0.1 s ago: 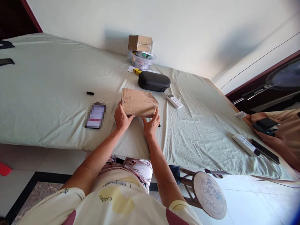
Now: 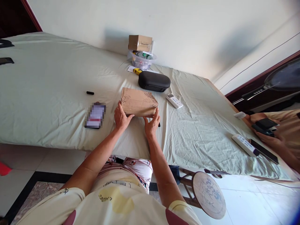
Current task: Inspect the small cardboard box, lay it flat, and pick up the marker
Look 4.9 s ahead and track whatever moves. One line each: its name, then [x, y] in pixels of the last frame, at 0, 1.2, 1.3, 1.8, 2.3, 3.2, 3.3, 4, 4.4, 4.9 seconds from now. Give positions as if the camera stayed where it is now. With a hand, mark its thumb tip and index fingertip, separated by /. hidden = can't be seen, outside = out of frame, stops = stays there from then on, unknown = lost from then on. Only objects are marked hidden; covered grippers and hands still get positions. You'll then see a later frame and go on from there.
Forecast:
black marker: [159, 124] [159, 124] [159, 124] hidden hidden [163, 114] [167, 114] [141, 120] [134, 119] [133, 120]
left hand: [132, 114]/[119, 101] [126, 106]/[119, 103] [126, 107]/[119, 100] [125, 107]/[127, 101] [125, 107]/[127, 102] [126, 108]/[128, 103] [126, 108]/[128, 103] [127, 112]/[128, 102] stops
right hand: [146, 116]/[157, 108] [153, 114]/[153, 116] [154, 114]/[153, 116] [156, 114]/[154, 114] [157, 114]/[154, 115] [160, 117]/[161, 115] [160, 115]/[164, 113] [139, 121]/[138, 118] [132, 121]/[130, 117] [131, 121]/[129, 117]

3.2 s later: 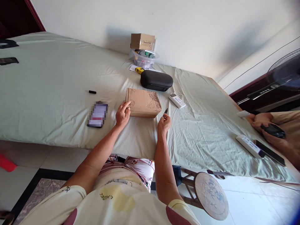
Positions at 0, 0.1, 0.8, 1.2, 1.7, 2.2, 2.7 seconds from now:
black marker: [165, 113] [169, 114] [144, 119] [137, 119] [135, 119] [167, 114] [160, 115]
right hand: [162, 117]/[163, 114] [162, 114]/[167, 113] [141, 121]/[140, 117] [135, 121]/[132, 116] [133, 120]/[131, 116] [160, 114]/[166, 110] [156, 119]/[158, 115]

